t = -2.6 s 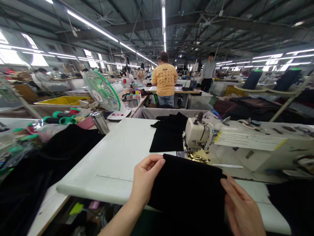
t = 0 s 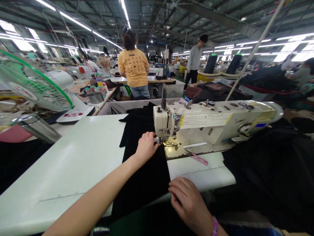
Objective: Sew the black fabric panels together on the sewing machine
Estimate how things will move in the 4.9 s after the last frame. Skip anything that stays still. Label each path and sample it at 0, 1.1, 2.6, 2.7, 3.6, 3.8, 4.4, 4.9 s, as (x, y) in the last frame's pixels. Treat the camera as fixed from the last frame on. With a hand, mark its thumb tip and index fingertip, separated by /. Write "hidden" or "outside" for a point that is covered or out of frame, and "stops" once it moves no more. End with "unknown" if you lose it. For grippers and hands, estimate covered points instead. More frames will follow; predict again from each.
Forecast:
black fabric panel: (143, 178) (142, 143) (117, 174) (119, 173) (121, 185) (122, 198) (137, 209) (134, 216)
left hand: (159, 146)/(158, 142) (158, 152)/(161, 153) unknown
right hand: (177, 194)/(167, 193) (165, 155)/(162, 154) (160, 169)/(161, 155) (163, 165)/(164, 156) (171, 162)/(168, 159) (168, 168)/(162, 167) (165, 173)/(161, 174) (163, 172)/(161, 173)

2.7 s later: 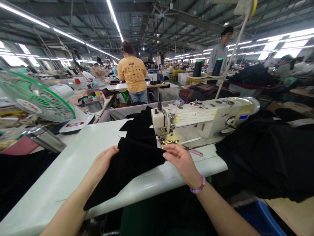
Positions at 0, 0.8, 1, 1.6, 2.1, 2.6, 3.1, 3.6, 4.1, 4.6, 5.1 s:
black fabric panel: (128, 165) (130, 173) (133, 181) (145, 189) (144, 193) (151, 196) (160, 186) (153, 184) (148, 189) (146, 181) (144, 175)
right hand: (163, 155)/(163, 149) (170, 153)/(167, 151) (167, 156)/(162, 156) (165, 161)/(162, 162) (163, 160)/(162, 161) (163, 158)/(161, 155) (165, 157)/(161, 155) (163, 169)/(158, 165) (164, 184)/(168, 181) (163, 183)/(161, 169) (160, 175)/(159, 163)

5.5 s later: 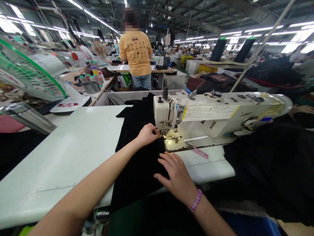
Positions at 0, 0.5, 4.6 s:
right hand: (157, 175)/(157, 161) (157, 167)/(157, 156) (308, 174)/(313, 169)

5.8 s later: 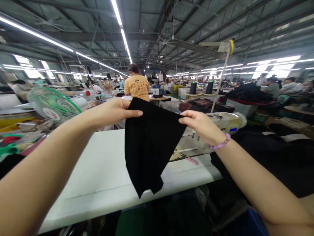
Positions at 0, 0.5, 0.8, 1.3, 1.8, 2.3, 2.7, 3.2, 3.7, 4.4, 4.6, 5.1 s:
black fabric panel: (150, 143) (135, 127) (140, 195) (139, 171) (141, 175) (144, 179) (148, 175) (148, 176) (148, 175) (148, 172) (149, 173) (137, 164)
right hand: (178, 121)/(178, 121) (186, 116)/(185, 112) (189, 218)/(177, 213) (153, 153)/(153, 155) (158, 153)/(159, 157) (163, 155)/(165, 155) (169, 156)/(171, 156) (171, 157)/(173, 155) (170, 155)/(172, 154) (168, 150)/(170, 151) (168, 150)/(170, 151) (165, 160)/(167, 159)

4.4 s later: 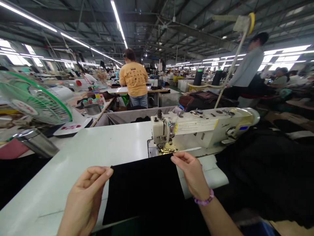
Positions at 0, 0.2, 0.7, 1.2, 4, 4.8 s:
black fabric panel: (144, 190) (146, 192) (129, 180) (142, 194) (130, 142) (129, 144)
black fabric panel: hidden hidden hidden hidden (206, 206) (157, 225)
left hand: (115, 173)/(103, 174) (116, 174)/(103, 175) (114, 146)/(101, 149) (159, 158)/(157, 157) (149, 152)/(153, 148) (149, 144)/(152, 141)
right hand: (171, 158)/(173, 157) (171, 158)/(173, 157) (167, 171)/(169, 169) (174, 211)/(171, 215) (210, 181)/(204, 174) (159, 167)/(157, 163)

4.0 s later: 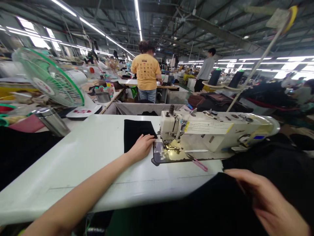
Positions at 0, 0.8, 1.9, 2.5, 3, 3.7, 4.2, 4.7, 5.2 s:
black fabric panel: (137, 134) (135, 135) (136, 137) (130, 137) stops
black fabric panel: (213, 210) (159, 219) (159, 219) (159, 219) (151, 195) (167, 185) hidden (160, 200) (160, 174)
left hand: (154, 146)/(158, 143) (155, 138)/(158, 136) (153, 134)/(152, 128) (157, 144)/(152, 149) (141, 172)/(136, 174) (143, 165)/(142, 150) (113, 96)/(120, 85) (126, 224)/(135, 217) (147, 155)/(146, 153)
right hand: (222, 185)/(215, 177) (163, 162)/(162, 158) (150, 160)/(151, 151) (153, 156)/(150, 154) (181, 164)/(176, 160) (191, 181)/(182, 166) (299, 129)/(290, 118) (202, 219)/(193, 212) (181, 158)/(182, 160)

